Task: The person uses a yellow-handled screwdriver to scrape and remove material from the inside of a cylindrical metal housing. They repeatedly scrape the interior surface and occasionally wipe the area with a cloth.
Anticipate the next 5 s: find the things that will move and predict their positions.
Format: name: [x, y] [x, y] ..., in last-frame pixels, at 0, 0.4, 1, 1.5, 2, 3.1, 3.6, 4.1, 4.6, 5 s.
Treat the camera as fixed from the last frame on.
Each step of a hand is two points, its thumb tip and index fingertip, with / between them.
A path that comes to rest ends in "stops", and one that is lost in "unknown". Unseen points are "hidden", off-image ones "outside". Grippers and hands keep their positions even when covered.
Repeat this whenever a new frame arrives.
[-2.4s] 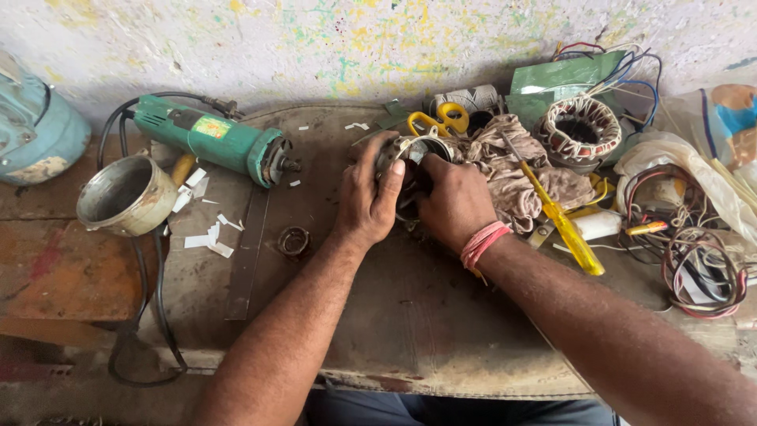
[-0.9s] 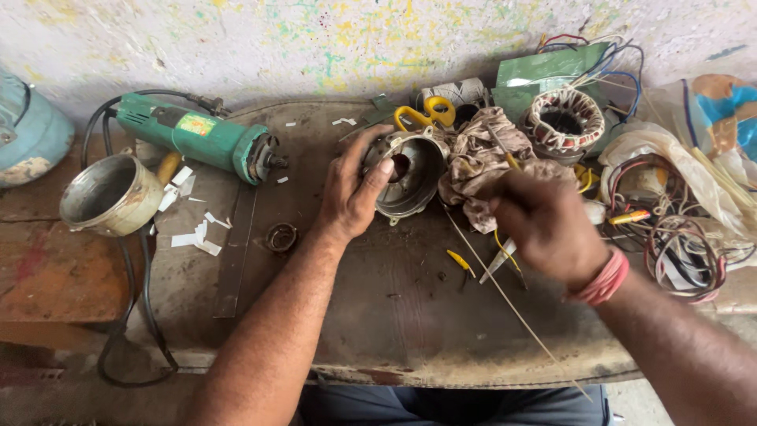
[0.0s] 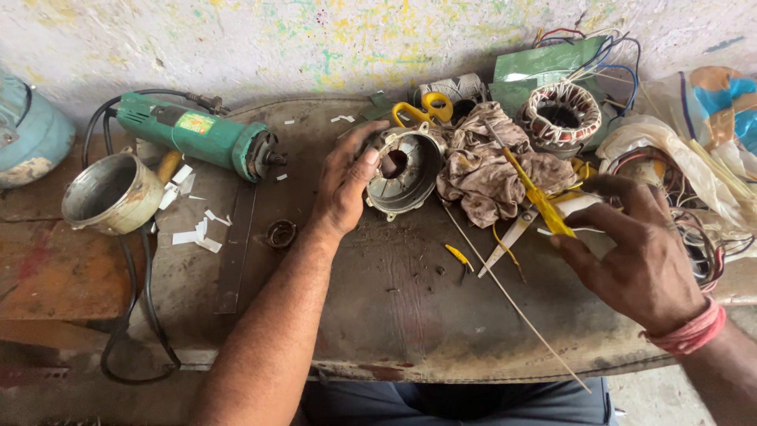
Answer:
round metal motor housing: [402, 169] [401, 168] [405, 176] [415, 173] stops
yellow-handled screwdriver: [535, 195] [556, 197] [562, 241] [536, 234] [512, 184] [437, 120] [432, 120] [444, 121] stops
left hand: [373, 153]/[384, 125] [366, 147]/[376, 120] [390, 163]/[390, 141] [394, 166]/[404, 140] [400, 173]/[403, 141] [388, 153]/[401, 143] stops
right hand: [555, 243]/[568, 212] [581, 222]/[573, 192] [586, 274]/[584, 242] [556, 257]/[550, 234] [537, 196]/[535, 187] [445, 109]/[434, 102] [449, 105]/[436, 95] [465, 100]/[457, 92] [457, 98]/[448, 91] [448, 108]/[446, 97]

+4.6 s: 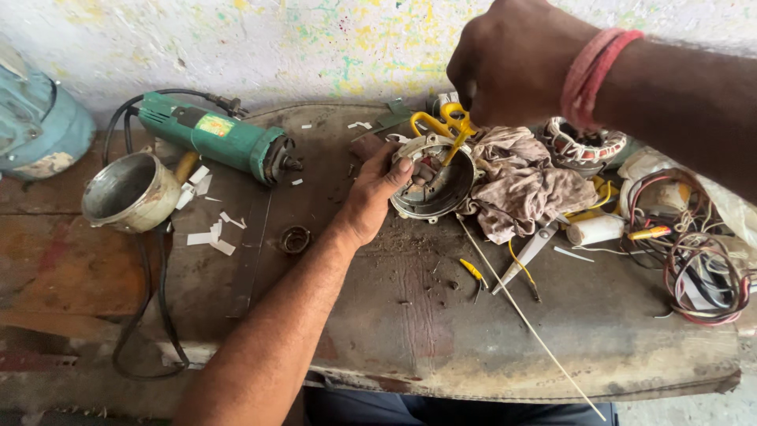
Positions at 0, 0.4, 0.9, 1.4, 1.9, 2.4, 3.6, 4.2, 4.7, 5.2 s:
yellow-handled screwdriver: [462, 133] [464, 132] [473, 133] [472, 145] [485, 231] [610, 213] [555, 211] [555, 211] [655, 164] [494, 163]
left hand: [407, 161]/[422, 155] [407, 162]/[422, 154] [407, 160]/[425, 151] [410, 162]/[426, 152] [405, 156]/[425, 146] [399, 155]/[426, 147] [413, 180]/[420, 152] [404, 173]/[414, 152] [392, 160]/[409, 145] [398, 158]/[415, 142]
right hand: [482, 111]/[472, 103] [474, 120]/[471, 110] [490, 115]/[486, 104] [486, 132]/[480, 118] [512, 268]/[499, 247] [642, 266]/[630, 250] [423, 187]/[423, 174] [538, 227]/[551, 204] [683, 193]/[687, 178] [523, 164]/[516, 157]

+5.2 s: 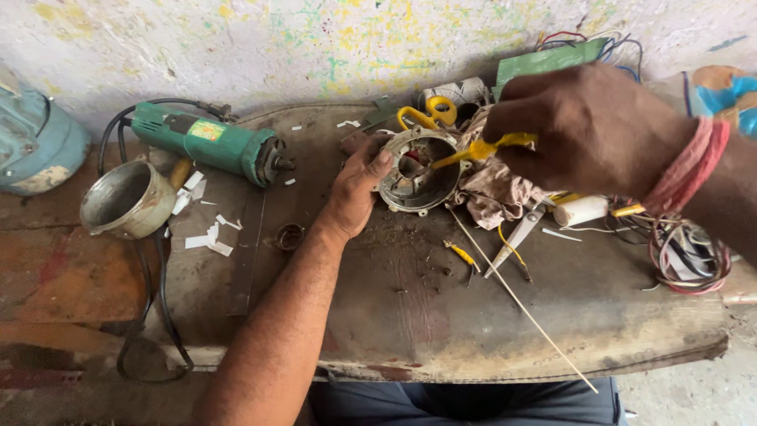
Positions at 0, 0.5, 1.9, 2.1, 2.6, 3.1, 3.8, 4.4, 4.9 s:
yellow-handled screwdriver: [475, 151] [465, 144] [434, 138] [454, 156] [474, 139] [472, 136] [469, 133] [462, 126] [461, 133]
left hand: [385, 153]/[401, 137] [388, 153]/[409, 139] [386, 153]/[409, 148] [386, 157]/[409, 145] [386, 154]/[406, 143] [384, 153]/[405, 142] [388, 153]/[408, 150] stops
right hand: [503, 150]/[496, 144] [492, 140]/[471, 132] [443, 131]/[433, 128] [470, 146]/[471, 144] [498, 141]/[492, 124] [497, 137]/[490, 119] [487, 130]/[486, 112] [481, 120]/[473, 108] [480, 124]/[475, 115]

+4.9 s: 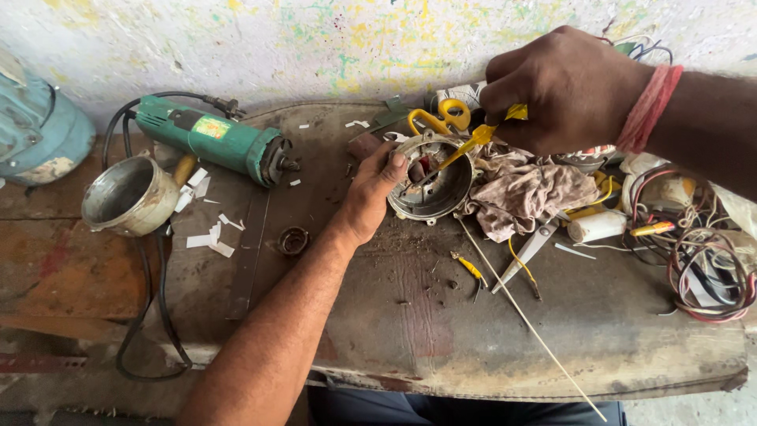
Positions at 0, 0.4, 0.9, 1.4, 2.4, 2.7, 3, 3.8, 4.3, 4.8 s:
yellow-handled screwdriver: [478, 138] [484, 139] [488, 147] [491, 152] [483, 159] [470, 178] [472, 197] [572, 221] stops
left hand: [400, 155]/[422, 153] [400, 155]/[419, 155] [400, 155]/[421, 149] [402, 154]/[418, 151] [399, 156]/[416, 146] [393, 154]/[396, 137] [384, 154]/[413, 156] [398, 192]/[407, 147] [404, 203]/[412, 147] [400, 199]/[409, 147]
right hand: [498, 129]/[494, 119] [509, 134]/[507, 117] [512, 141]/[514, 129] [513, 151]/[531, 141] [506, 157]/[508, 143] [494, 176]/[479, 161] [497, 196]/[495, 196] [429, 209]/[436, 183] [422, 207]/[427, 199] [417, 193]/[426, 182]

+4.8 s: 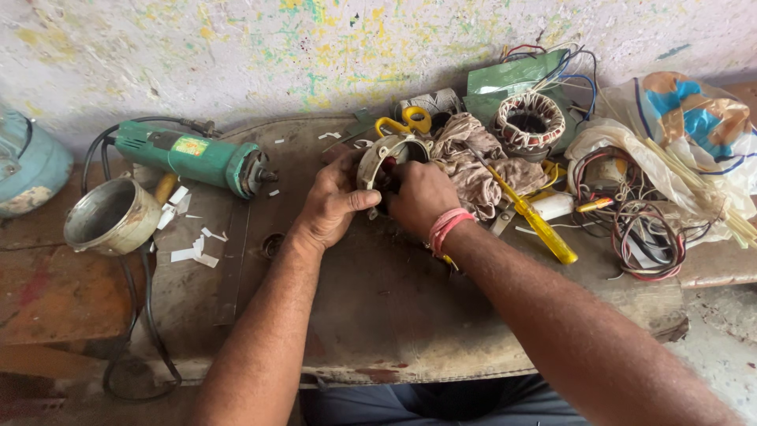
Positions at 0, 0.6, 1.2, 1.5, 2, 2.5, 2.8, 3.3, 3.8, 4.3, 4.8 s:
left hand: [372, 198]/[377, 154] [370, 189]/[375, 160] [362, 180]/[368, 160] [360, 178]/[369, 158] [363, 180]/[369, 148] [365, 186]/[371, 146] [366, 189]/[373, 148] stops
right hand: [388, 195]/[395, 185] [381, 194]/[381, 188] [386, 208]/[393, 208] [449, 194]/[452, 194] [420, 214]/[425, 196] [393, 197]/[395, 193] [395, 195]/[398, 188] [393, 194]/[387, 173] [386, 190]/[389, 174] [384, 186]/[390, 173] [398, 195]/[403, 191]

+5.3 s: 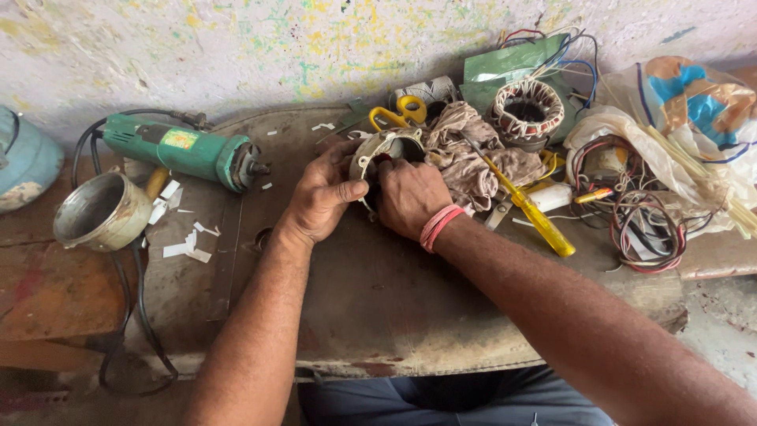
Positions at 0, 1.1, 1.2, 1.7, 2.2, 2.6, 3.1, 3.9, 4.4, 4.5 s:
yellow-handled screwdriver: [519, 199] [519, 199] [519, 199] [519, 199] [518, 200] [594, 148] [444, 191] [398, 161] [435, 174] [432, 168]
left hand: [361, 187]/[368, 145] [359, 184]/[368, 144] [356, 185]/[365, 144] [356, 176]/[363, 143] [354, 164]/[356, 144] [354, 166]/[365, 138] [357, 170]/[367, 135] [355, 160]/[379, 145] [359, 166]/[377, 150] [361, 165]/[379, 149]
right hand: [379, 194]/[387, 177] [400, 174]/[402, 168] [437, 173]/[441, 170] [451, 206]/[461, 205] [530, 238]/[553, 218] [620, 187]/[627, 167] [460, 206]/[463, 193] [402, 147]/[395, 135] [456, 172]/[456, 167] [452, 162]/[456, 156]

